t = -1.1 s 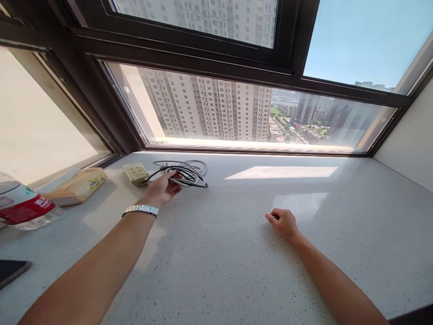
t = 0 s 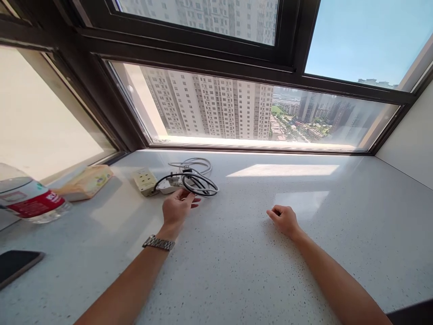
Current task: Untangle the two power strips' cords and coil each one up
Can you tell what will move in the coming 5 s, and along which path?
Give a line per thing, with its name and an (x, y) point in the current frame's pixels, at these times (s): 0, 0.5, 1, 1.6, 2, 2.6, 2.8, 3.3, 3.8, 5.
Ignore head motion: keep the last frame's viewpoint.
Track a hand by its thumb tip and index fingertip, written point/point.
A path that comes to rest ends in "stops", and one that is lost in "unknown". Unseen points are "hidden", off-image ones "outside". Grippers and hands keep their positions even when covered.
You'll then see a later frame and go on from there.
yellowish power strip with black cord: (145, 182) (185, 202) (186, 188) (185, 189) (185, 189) stops
white power strip with grey cord: (166, 186) (173, 187) (199, 193) (198, 193) (208, 182) stops
left hand: (198, 191)/(194, 193) (206, 165)/(198, 172) (281, 205)/(285, 209) (249, 219)/(250, 204) (256, 219)/(257, 218) (260, 214)/(259, 215) (259, 214)/(258, 215) (254, 217)/(255, 219) (233, 198)/(233, 208) (205, 192)/(200, 209)
right hand: (268, 211)/(273, 220) (267, 210)/(272, 220) (288, 201)/(275, 200) (286, 201)/(278, 197) (264, 217)/(260, 219) (267, 220)/(272, 201) (271, 219)/(276, 210) (274, 223)/(261, 222) (255, 236)/(252, 220) (274, 217)/(274, 215)

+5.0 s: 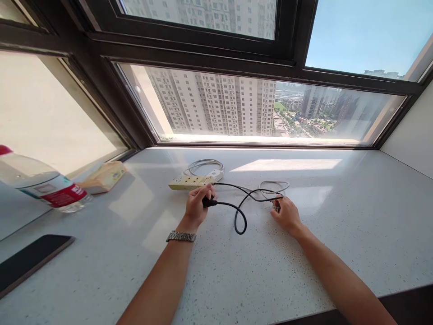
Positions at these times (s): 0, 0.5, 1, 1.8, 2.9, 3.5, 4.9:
left hand: (210, 184)/(206, 200) (245, 207)/(244, 195) (244, 202)/(248, 196) (247, 202)/(251, 197) (251, 201)/(258, 198) (256, 212)/(264, 212) (256, 204)/(256, 208)
right hand: (276, 209)/(276, 207) (276, 219)/(272, 218) (271, 215)/(272, 209) (269, 214)/(264, 206) (279, 198)/(277, 195) (275, 192)/(276, 197) (279, 205)/(275, 202)

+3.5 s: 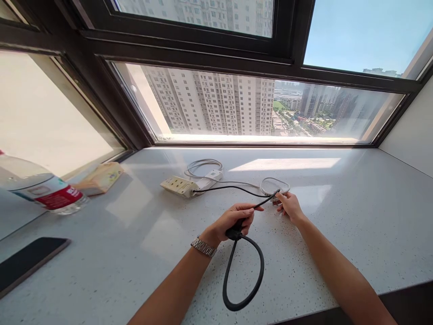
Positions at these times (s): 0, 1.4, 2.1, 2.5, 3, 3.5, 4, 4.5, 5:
yellowish power strip with black cord: (179, 187) (181, 188) (177, 195) (180, 195) (185, 200) (178, 197) (178, 196) (172, 195) (178, 196)
left hand: (255, 212)/(263, 211) (255, 204)/(255, 208) (250, 197)/(250, 209) (250, 203)/(247, 225) (261, 212)/(254, 233) (254, 207)/(242, 225) (252, 200)/(241, 215) (247, 195)/(240, 212) (250, 200)/(243, 219)
right hand: (274, 192)/(276, 197) (278, 204)/(274, 201) (303, 183)/(298, 183) (300, 189)/(296, 192) (310, 183)/(308, 187) (299, 194)/(299, 201) (323, 185)/(320, 191) (319, 181)/(313, 187) (303, 184)/(297, 186)

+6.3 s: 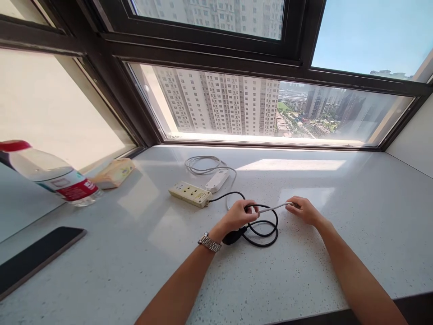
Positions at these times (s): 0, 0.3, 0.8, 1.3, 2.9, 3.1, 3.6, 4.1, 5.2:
yellowish power strip with black cord: (190, 194) (186, 193) (212, 207) (196, 209) (134, 183) (138, 184) stops
white power strip with grey cord: (218, 180) (218, 180) (217, 181) (217, 180) hidden (265, 178) (264, 181) stops
left hand: (258, 216)/(255, 216) (258, 208)/(254, 204) (295, 251)/(290, 225) (261, 206)/(263, 196) (211, 153)/(217, 157) (238, 163)/(236, 162) (267, 227)/(270, 223) (226, 199)/(226, 200) (182, 180)/(180, 185)
right hand: (286, 207)/(286, 209) (280, 211)/(284, 224) (286, 201)/(280, 200) (279, 204)/(271, 206) unknown

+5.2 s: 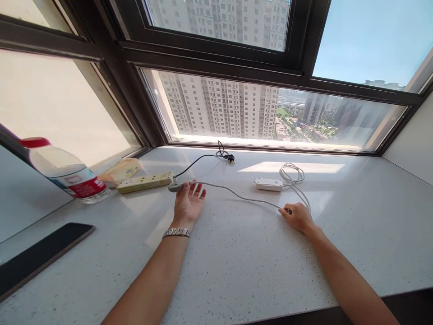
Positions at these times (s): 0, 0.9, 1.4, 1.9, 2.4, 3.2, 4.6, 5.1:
white power strip with grey cord: (269, 184) (263, 183) (264, 184) (273, 186) (285, 190) stops
left hand: (189, 180)/(187, 184) (258, 213)/(251, 219) (275, 235)/(264, 232) (229, 193)/(222, 201) (236, 194)/(233, 197) (272, 222)/(273, 214) (262, 216)/(262, 214) (236, 192)/(235, 194)
right hand: (280, 209)/(285, 217) (267, 238)/(283, 245) (276, 214)/(278, 233) (290, 204)/(305, 210) (296, 196)/(293, 199) (270, 215)/(279, 229) (277, 206)/(268, 216) (271, 217)/(276, 225)

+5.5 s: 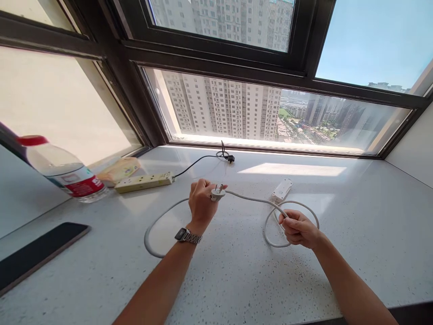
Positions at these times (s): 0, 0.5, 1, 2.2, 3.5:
white power strip with grey cord: (282, 190) (273, 189) (260, 200) (269, 221) (236, 206)
left hand: (222, 183)/(215, 197) (183, 171)/(177, 189) (192, 153)/(188, 173) (282, 205)/(269, 213) (241, 152)/(243, 163)
right hand: (285, 218)/(280, 222) (306, 206)/(312, 214) (313, 197)/(315, 209) (303, 197)/(307, 207) (257, 246)/(261, 251)

